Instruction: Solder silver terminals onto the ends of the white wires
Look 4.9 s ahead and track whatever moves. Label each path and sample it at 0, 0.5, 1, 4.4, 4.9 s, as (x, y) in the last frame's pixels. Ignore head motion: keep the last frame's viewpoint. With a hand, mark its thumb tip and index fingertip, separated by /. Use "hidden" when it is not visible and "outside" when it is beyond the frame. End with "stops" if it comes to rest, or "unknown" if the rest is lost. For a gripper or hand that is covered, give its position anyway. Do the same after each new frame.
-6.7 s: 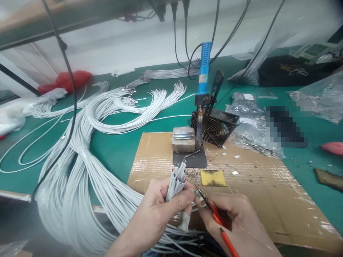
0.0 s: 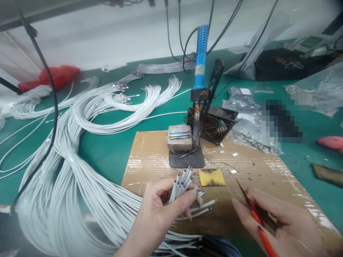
red-handled scissors: (256, 217) (260, 218) (250, 219) hidden (226, 222)
thin solder wire: (275, 224) (282, 231) (290, 239) hidden (264, 243)
left hand: (199, 190)/(200, 194) (193, 182)/(194, 187) (198, 186)/(196, 190) (191, 185)/(191, 187) (198, 189)/(195, 197)
right hand: (231, 203)/(249, 225) (237, 200)/(258, 230) (225, 204)/(249, 226) unknown

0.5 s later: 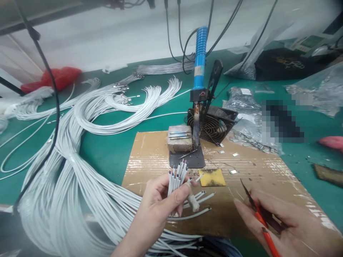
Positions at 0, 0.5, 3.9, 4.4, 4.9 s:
bundle of white wires: (177, 181) (181, 184) (181, 183) (184, 186) (185, 190)
red-handled scissors: (260, 218) (250, 219) hidden (226, 222) (225, 223)
thin solder wire: (282, 231) (290, 239) hidden (265, 244) (264, 243)
left hand: (192, 182)/(193, 187) (198, 185)/(196, 190) (191, 185)/(190, 187) (198, 189)/(195, 197) (197, 194)/(200, 198)
right hand: (237, 200)/(258, 230) (225, 204)/(249, 226) unknown

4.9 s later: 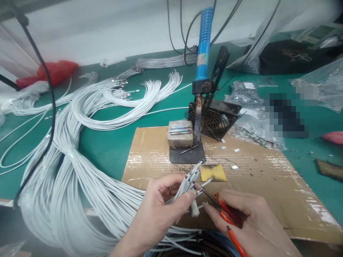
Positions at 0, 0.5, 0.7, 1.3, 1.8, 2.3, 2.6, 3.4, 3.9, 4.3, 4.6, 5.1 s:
bundle of white wires: (185, 186) (186, 186) (186, 186) (186, 186) (185, 181) (186, 187) (186, 187) (186, 182) (187, 178) (187, 177) (187, 178) (190, 187)
red-handled scissors: (225, 218) (224, 217) (226, 218) (232, 214) (239, 217) (221, 219) (223, 220) (249, 206) (254, 208) (258, 207) (267, 207) (240, 205)
thin solder wire: (265, 237) (266, 238) (268, 239) (275, 239) (281, 239) (262, 240) (265, 241) (286, 236) (299, 233) (302, 233) (301, 225) (266, 219)
left hand: (198, 189)/(201, 193) (198, 191)/(196, 197) (198, 191)/(199, 198) (199, 191)/(198, 197) (195, 182)/(198, 187) (199, 194)/(194, 194) (199, 193)/(195, 196) (198, 185)/(197, 195) (196, 182)/(200, 183) (194, 178)/(198, 182) (196, 179)/(199, 186) (201, 189)/(202, 207)
right hand: (207, 202)/(237, 225) (208, 202)/(238, 227) (208, 201)/(240, 227) (219, 200)/(244, 226) (217, 200)/(248, 226) (204, 202)/(235, 227) (209, 206)/(240, 228) (229, 192)/(255, 221) (230, 193)/(256, 216) (231, 192)/(254, 213) (231, 192)/(235, 199) (209, 185)/(207, 195)

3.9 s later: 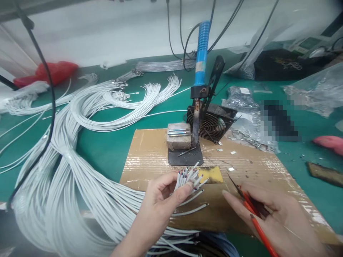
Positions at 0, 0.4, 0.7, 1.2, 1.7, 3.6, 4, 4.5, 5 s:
bundle of white wires: (185, 180) (185, 178) (185, 180) (188, 188) (184, 189) (187, 181) (188, 191) (186, 191) (186, 192)
red-handled scissors: (250, 209) (254, 208) (261, 208) (236, 205) hidden (270, 205) (233, 204) (250, 205) (228, 218)
thin solder wire: (292, 233) (294, 232) (292, 224) (260, 219) hidden hidden (263, 222) (274, 216) (254, 226)
left hand: (194, 183)/(198, 185) (192, 180)/(196, 184) (193, 180)/(197, 188) (199, 190)/(199, 208) (199, 185)/(196, 198) (194, 181)/(199, 183) (202, 192)/(200, 200) (201, 187)/(204, 196) (200, 190)/(203, 193)
right hand: (227, 194)/(251, 217) (228, 193)/(250, 214) (227, 193)/(232, 200) (206, 186)/(205, 196) unknown

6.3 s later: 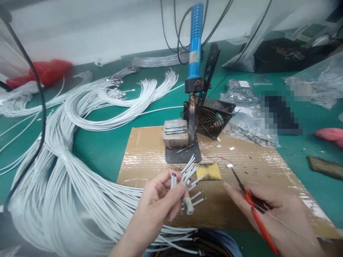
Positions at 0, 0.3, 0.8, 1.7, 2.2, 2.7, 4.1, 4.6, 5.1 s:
bundle of white wires: (182, 183) (182, 183) (181, 182) (179, 193) (178, 194) stops
red-handled scissors: (250, 203) (233, 212) (240, 211) (222, 216) (223, 217) (225, 214) (219, 213) (219, 214) (215, 210)
thin solder wire: (277, 220) (259, 227) (265, 226) (249, 228) (251, 229) (255, 233) (253, 236) (252, 238) (243, 235)
left hand: (187, 179)/(184, 187) (191, 182)/(187, 185) (185, 176)/(187, 182) (196, 189)/(199, 196) (198, 192)/(199, 196) (199, 191)/(200, 197) (196, 189)/(195, 191) (195, 188)/(195, 192) (193, 185)/(195, 192)
right hand: (225, 190)/(249, 213) (211, 198)/(241, 221) (216, 196)/(242, 219) (204, 203)/(232, 223) (205, 201)/(236, 225) (213, 198)/(238, 225) (209, 202)/(233, 225) (211, 203)/(233, 226) (206, 196)/(225, 224)

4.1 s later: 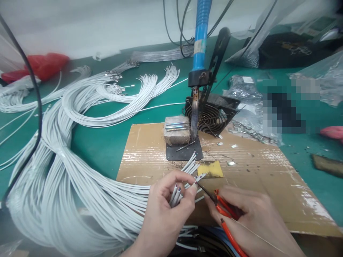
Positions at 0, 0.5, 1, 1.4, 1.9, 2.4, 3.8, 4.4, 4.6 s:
bundle of white wires: (179, 191) (180, 194) (178, 193) (178, 186) (178, 184) (178, 184) (178, 184) (178, 187) (178, 188)
red-handled scissors: (221, 211) (220, 211) (217, 208) (253, 195) (217, 210) stops
thin solder wire: (255, 234) (254, 236) (245, 234) (285, 219) (253, 238) (252, 241) hidden hidden hidden
left hand: (198, 187)/(197, 189) (197, 186)/(197, 190) (195, 183)/(197, 190) (190, 178)/(190, 190) (189, 177)/(192, 194) (194, 176)/(190, 189) (194, 178)/(191, 187) (195, 182)/(191, 188) (197, 184)/(192, 192)
right hand: (210, 200)/(234, 223) (212, 201)/(234, 223) (207, 194)/(226, 221) (239, 182)/(258, 205) (211, 197)/(232, 218) (211, 198)/(232, 218) (213, 196)/(229, 218) (213, 200)/(232, 221) (213, 200)/(232, 222)

